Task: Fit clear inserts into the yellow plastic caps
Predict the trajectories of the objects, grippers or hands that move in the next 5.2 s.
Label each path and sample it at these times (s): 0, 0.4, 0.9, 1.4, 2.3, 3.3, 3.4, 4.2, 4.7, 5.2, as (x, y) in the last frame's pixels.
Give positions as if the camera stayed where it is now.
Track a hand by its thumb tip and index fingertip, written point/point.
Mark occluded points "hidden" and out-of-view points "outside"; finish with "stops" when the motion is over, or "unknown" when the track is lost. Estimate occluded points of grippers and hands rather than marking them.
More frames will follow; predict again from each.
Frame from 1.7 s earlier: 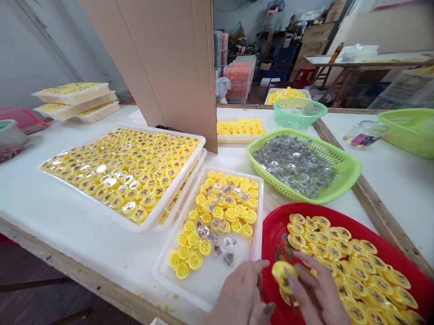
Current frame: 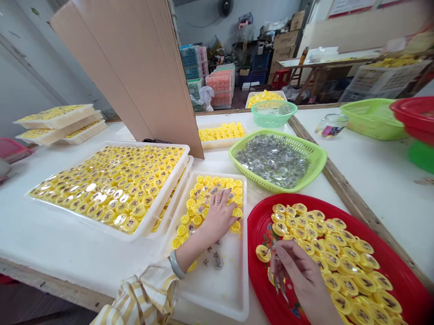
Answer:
yellow plastic cap: (235, 226) (236, 223) (258, 259) (257, 267) (294, 303) (290, 299) stops
yellow plastic cap: hidden hidden (233, 225) (233, 225) (233, 225) (214, 216) (211, 218) (203, 227) (222, 248) (233, 274)
clear plastic insert: (273, 246) (276, 244) (267, 256) (260, 266) hidden hidden hidden hidden hidden hidden
clear plastic insert: hidden hidden hidden hidden hidden hidden hidden (217, 250) (240, 250) (235, 272)
left hand: (236, 217)/(236, 209) (232, 225)/(236, 217) (258, 271)/(266, 256) (261, 271)/(269, 262) (228, 224)/(228, 216) (216, 222)/(213, 212) (213, 225)/(210, 215) (207, 232)/(205, 221) (230, 255)/(229, 242) (229, 286)/(239, 291)
right hand: (276, 248)/(272, 252) (279, 243)/(275, 249) (269, 253)/(267, 247) (269, 264)/(267, 247) (298, 297)/(292, 291) (211, 259)/(222, 250) (212, 257)/(221, 249) (216, 254)/(219, 252) (242, 260)/(236, 238) (250, 284)/(235, 254)

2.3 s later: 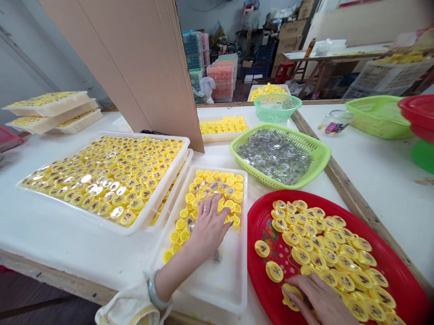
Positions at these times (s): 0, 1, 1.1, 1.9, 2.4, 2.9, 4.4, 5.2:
yellow plastic cap: (234, 220) (215, 210) (211, 213) (202, 221) (222, 243) (233, 270) (227, 243) (229, 242)
clear plastic insert: hidden hidden hidden (216, 244) (241, 245) (235, 267) (229, 241) (230, 239)
left hand: (228, 219)/(228, 211) (217, 217)/(213, 207) (214, 219)/(210, 209) (207, 227)/(205, 215) (231, 250)/(229, 237) (230, 283)/(239, 286) (219, 232)/(235, 236) (220, 238)/(226, 225)
right hand: (296, 291)/(290, 285) (210, 252)/(221, 244) (211, 250)/(220, 243) (216, 248)/(219, 246) (242, 255)/(237, 233) (250, 279)/(236, 250) (227, 249)/(222, 225) (232, 249)/(224, 225)

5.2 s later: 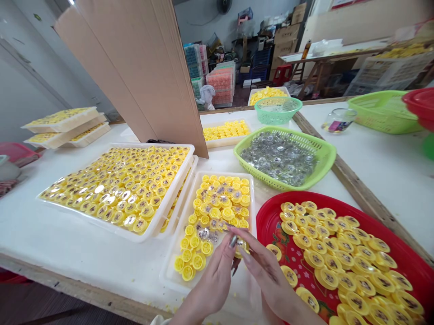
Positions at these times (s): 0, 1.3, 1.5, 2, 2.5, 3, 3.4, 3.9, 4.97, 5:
yellow plastic cap: (240, 246) (234, 247) (235, 250) (273, 229) (280, 239) stops
yellow plastic cap: hidden hidden hidden (223, 225) (223, 225) (228, 213) (227, 217) (218, 240) (225, 239) (226, 239)
clear plastic insert: hidden hidden hidden hidden hidden (232, 240) (242, 247) (241, 244) (245, 235) (249, 238)
left hand: (230, 243)/(236, 229) (230, 249)/(227, 230) (239, 255)/(245, 254) (211, 232)/(215, 225) (219, 222)/(223, 219) (231, 217)/(226, 210) (228, 223)/(225, 214) (225, 248)/(221, 234) (223, 234)/(228, 234) (224, 235)/(229, 235)
right hand: (244, 254)/(234, 229) (247, 247)/(246, 230) (247, 252)/(246, 236) (276, 226)/(274, 222) (247, 241)/(246, 240) (236, 241)/(230, 246) (244, 246)/(249, 245) (244, 240)/(244, 239) (253, 236)/(253, 225) (253, 234)/(254, 225)

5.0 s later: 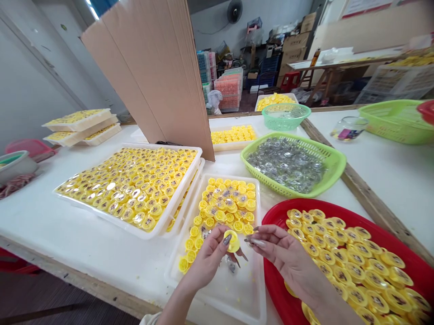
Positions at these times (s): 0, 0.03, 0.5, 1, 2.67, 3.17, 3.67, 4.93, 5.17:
yellow plastic cap: (231, 241) (232, 241) (246, 249) (253, 260) (260, 271) (284, 271) (300, 271) (305, 272) (305, 272)
left hand: (230, 237)/(234, 237) (230, 238)/(234, 238) (239, 240)/(252, 246) (268, 265)/(261, 243) (257, 265)/(261, 247) (275, 288)/(272, 262) (220, 243)/(228, 241) (240, 236)/(242, 227) (236, 230)/(241, 224)
right hand: (260, 240)/(259, 229) (260, 238)/(260, 230) (257, 240)/(257, 233) (255, 247)/(255, 249) (276, 283)/(272, 242) unknown

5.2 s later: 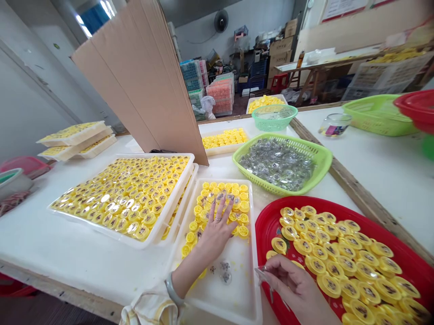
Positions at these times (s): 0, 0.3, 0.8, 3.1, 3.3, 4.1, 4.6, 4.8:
yellow plastic cap: hidden (234, 241) (251, 269) hidden (306, 290) stops
clear plastic insert: (260, 271) (262, 267) (271, 264) hidden hidden hidden hidden hidden
clear plastic insert: hidden hidden hidden hidden (230, 270) (250, 285) (261, 278) (262, 277)
left hand: (232, 232)/(236, 226) (233, 245)/(234, 236) (262, 286)/(256, 261) (229, 275)/(227, 270) (229, 277)/(229, 265) (245, 290)/(251, 291) (234, 243)/(237, 236) (240, 241)/(240, 228)
right hand: (264, 271)/(264, 277) (265, 266)/(265, 271) (279, 261)/(277, 262) unknown

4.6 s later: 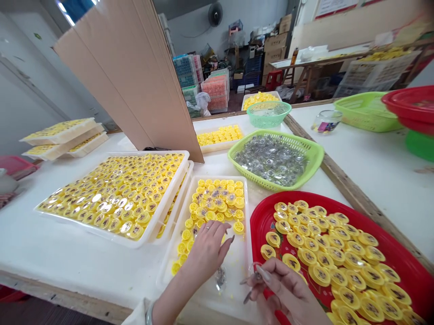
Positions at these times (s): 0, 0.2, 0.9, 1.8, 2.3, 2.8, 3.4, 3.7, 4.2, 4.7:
yellow plastic cap: (238, 227) (238, 227) (238, 240) (259, 272) (257, 280) (248, 266) (264, 224) stops
clear plastic insert: (256, 272) (257, 271) (273, 259) (263, 271) hidden hidden hidden hidden hidden hidden
clear plastic insert: hidden hidden hidden hidden hidden hidden (218, 271) (220, 273) (232, 264) (247, 258)
left hand: (229, 239)/(232, 232) (235, 237)/(235, 224) (238, 247)/(238, 234) (273, 292)/(263, 267) (259, 290)/(264, 271) (244, 270)/(246, 257) (208, 254)/(216, 247) (223, 281)/(219, 268) (237, 275)/(235, 263) (218, 240)/(219, 228)
right hand: (262, 272)/(259, 280) (263, 273)/(257, 274) (280, 264)/(271, 260) (266, 273)/(258, 257) unknown

